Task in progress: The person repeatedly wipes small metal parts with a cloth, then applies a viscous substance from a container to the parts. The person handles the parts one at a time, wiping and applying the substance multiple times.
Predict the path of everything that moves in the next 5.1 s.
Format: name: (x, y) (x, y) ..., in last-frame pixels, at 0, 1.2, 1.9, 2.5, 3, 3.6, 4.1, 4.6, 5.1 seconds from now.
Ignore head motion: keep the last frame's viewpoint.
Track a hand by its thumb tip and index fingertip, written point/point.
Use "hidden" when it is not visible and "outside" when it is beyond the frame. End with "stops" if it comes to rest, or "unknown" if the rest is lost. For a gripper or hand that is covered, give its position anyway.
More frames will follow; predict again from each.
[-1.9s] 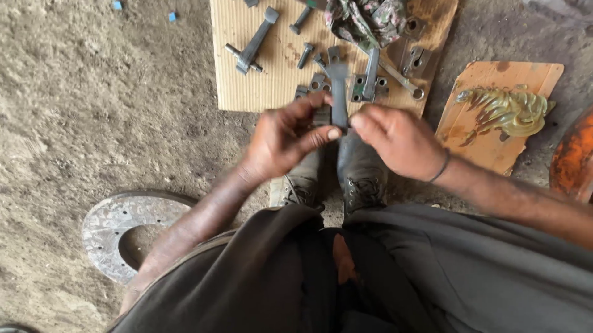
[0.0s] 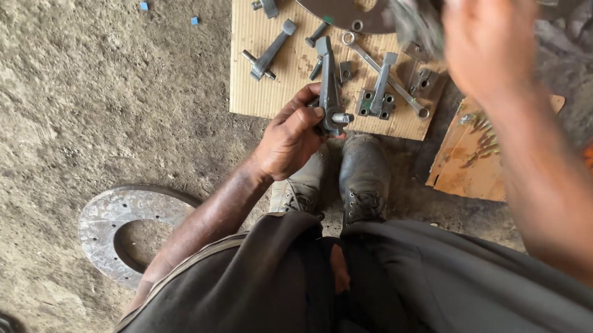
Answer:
grey metal lever with pivot pin and block: (329, 93) (348, 99) (343, 93) (334, 74) (338, 82) (294, 42) (315, 72) (305, 69) (307, 69)
patterned green rag: hidden (371, 151) (371, 160) (352, 134) (355, 150) (380, 85) (362, 36) stops
left hand: (318, 113)/(334, 91) (341, 127)/(332, 91) (342, 127)/(332, 92) (335, 113)/(326, 78) (338, 113)/(329, 77) (294, 56)/(305, 47) (306, 60)/(328, 66) (293, 56)/(318, 59) (291, 62)/(322, 71)

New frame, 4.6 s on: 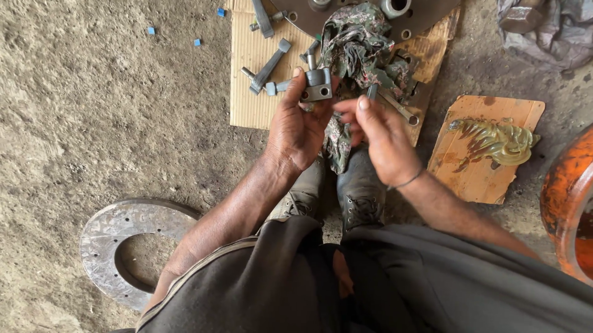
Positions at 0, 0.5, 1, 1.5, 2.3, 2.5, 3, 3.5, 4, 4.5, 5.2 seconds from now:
grey metal lever with pivot pin and block: (308, 85) (309, 85) (313, 99) (314, 105) (320, 95) (308, 96) (331, 125) (321, 115) (336, 117) stops
left hand: (296, 73)/(319, 76) (295, 78)/(322, 87) (311, 91)/(321, 97) (318, 98)/(330, 107) (336, 113)/(323, 100) (324, 104)/(323, 103) (321, 106)/(335, 117) (318, 122)/(322, 121) (335, 127)/(336, 128) (337, 124)/(340, 130) (341, 125)/(342, 128)
right hand: (362, 104)/(341, 104) (339, 124)/(314, 110) (373, 120)/(343, 99) (361, 113)/(340, 108) (369, 145)/(346, 111) (359, 145)/(342, 106) (374, 117)/(347, 119) (469, 146)/(478, 114) (470, 158)/(471, 137) (381, 137)/(353, 137) (392, 127)/(361, 132)

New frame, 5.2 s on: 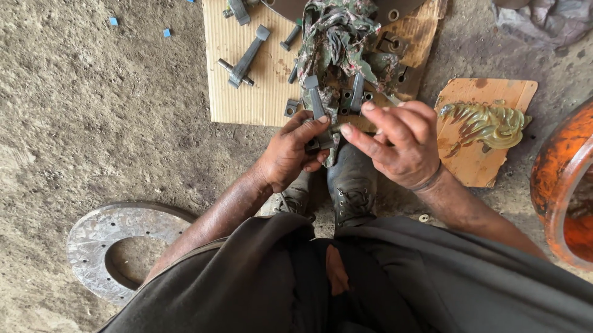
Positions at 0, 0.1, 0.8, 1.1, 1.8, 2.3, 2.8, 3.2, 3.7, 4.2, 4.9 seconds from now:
grey metal lever with pivot pin and block: (318, 111) (319, 111) (282, 75) (286, 68) (295, 75) stops
patterned green rag: (338, 44) (338, 44) (338, 44) (333, 51) (374, 108) (384, 103) (163, 80) (206, 95) (305, 127) (314, 136) (294, 122)
slotted metal block with hole: (402, 74) (402, 74) (402, 74) (402, 74) (402, 74) (402, 74) (402, 74) (407, 81) (434, 89) (381, 116) (360, 136)
left hand: (322, 118)/(325, 122) (321, 117)/(324, 121) (289, 93)/(275, 76) (289, 88)/(262, 65) (313, 121)/(299, 97) (339, 133)/(346, 108) (129, 94)/(131, 84) (209, 112)/(187, 60) (311, 143)/(313, 103) (333, 151)/(329, 104) (294, 126)/(306, 84)
right hand: (375, 119)/(342, 126) (374, 124)/(352, 118) (350, 126)/(345, 106) (332, 103)/(326, 75) (387, 114)/(382, 89) (375, 133)/(380, 108) (496, 18)/(503, 8) (388, 77)/(416, 65) (441, 100)/(433, 58) (393, 127)/(385, 93) (376, 139)/(356, 126)

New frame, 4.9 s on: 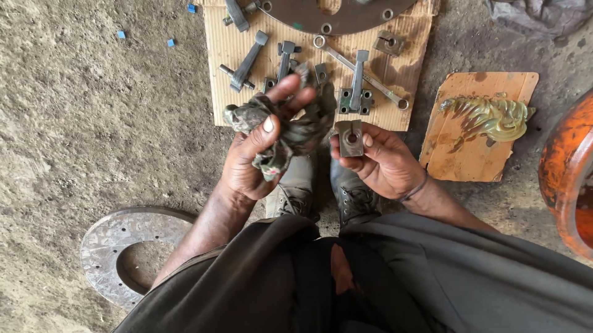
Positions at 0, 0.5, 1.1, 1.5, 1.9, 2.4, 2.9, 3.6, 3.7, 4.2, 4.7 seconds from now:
patterned green rag: (283, 128) (299, 139) (316, 139) (258, 53) (280, 35) (274, 45) stops
slotted metal block with hole: (350, 139) (362, 131) (352, 129) (380, 118) (386, 112) (340, 135) (340, 128) (345, 133) (346, 133) (345, 135) (341, 123)
left hand: (279, 132)/(292, 90) (333, 153)/(321, 121) (348, 152)/(334, 130) (264, 57)/(275, 47) (290, 43)/(280, 24) (332, 130)/(337, 127) (329, 126)/(336, 120) (336, 135)/(345, 116) (335, 134)/(345, 117) (334, 137)/(342, 119) (325, 127)/(330, 119)
right hand: (369, 141)/(348, 129) (379, 134)/(358, 114) (364, 136)/(351, 108) (395, 127)/(380, 101) (387, 126)/(398, 108) (418, 127)/(423, 107) (460, 135)/(459, 110) (372, 145)/(356, 129) (372, 145)/(356, 130) (377, 148)/(361, 137) (468, 143)/(478, 107)

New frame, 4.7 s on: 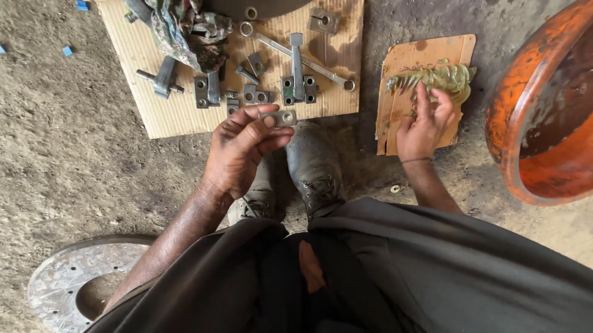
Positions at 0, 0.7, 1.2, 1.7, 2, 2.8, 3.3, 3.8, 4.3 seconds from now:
grey metal lever with pivot pin and block: (211, 90) (211, 90) (211, 90) (211, 90) (211, 90) (207, 82) (240, 100) (244, 104) (245, 107)
slotted metal block with hole: (279, 118) (282, 111) (287, 119) (288, 122) (288, 142) (277, 96) (266, 104) (265, 108) (273, 112)
left hand: (264, 124)/(269, 113) (261, 109)/(279, 114) (268, 116)/(284, 121) (272, 118)/(285, 122) (282, 143)/(279, 149) (217, 87)/(192, 89) (245, 112)/(237, 122) (251, 118)/(236, 127) (256, 121)/(234, 125)
right hand: (413, 116)/(417, 79) (321, 130)/(284, 110) (305, 121)/(297, 121) (327, 122)/(319, 123) (313, 139)/(291, 131) (281, 100)/(268, 92) (261, 108)/(258, 87) (267, 124)/(269, 93) (268, 116)/(265, 98)

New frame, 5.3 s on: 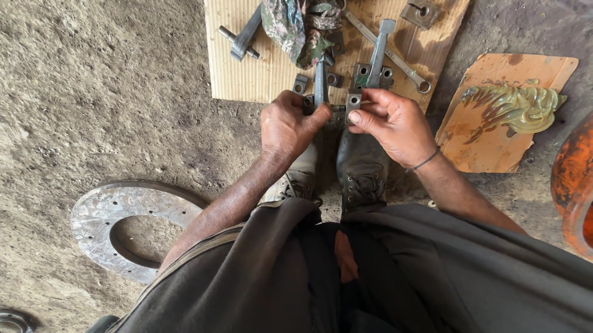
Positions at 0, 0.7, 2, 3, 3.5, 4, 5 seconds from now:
grey metal lever with pivot pin and block: (321, 90) (334, 89) (351, 95) (384, 93) (358, 100) (360, 99) (340, 90)
slotted metal block with hole: (353, 107) (363, 111) (365, 113) (392, 117) (376, 118) (377, 117) (354, 110)
left hand: (328, 108)/(301, 106) (339, 113)/(311, 100) (343, 123)/(349, 92) (356, 134)/(357, 99) (344, 124)/(342, 118) (345, 121)/(351, 105) (335, 115)/(336, 88)
right hand: (355, 116)/(353, 93) (366, 124)/(363, 99) (362, 128)/(363, 100) (376, 126)/(372, 107) (358, 136)/(378, 103) (360, 133)/(370, 102) (356, 103)/(363, 105)

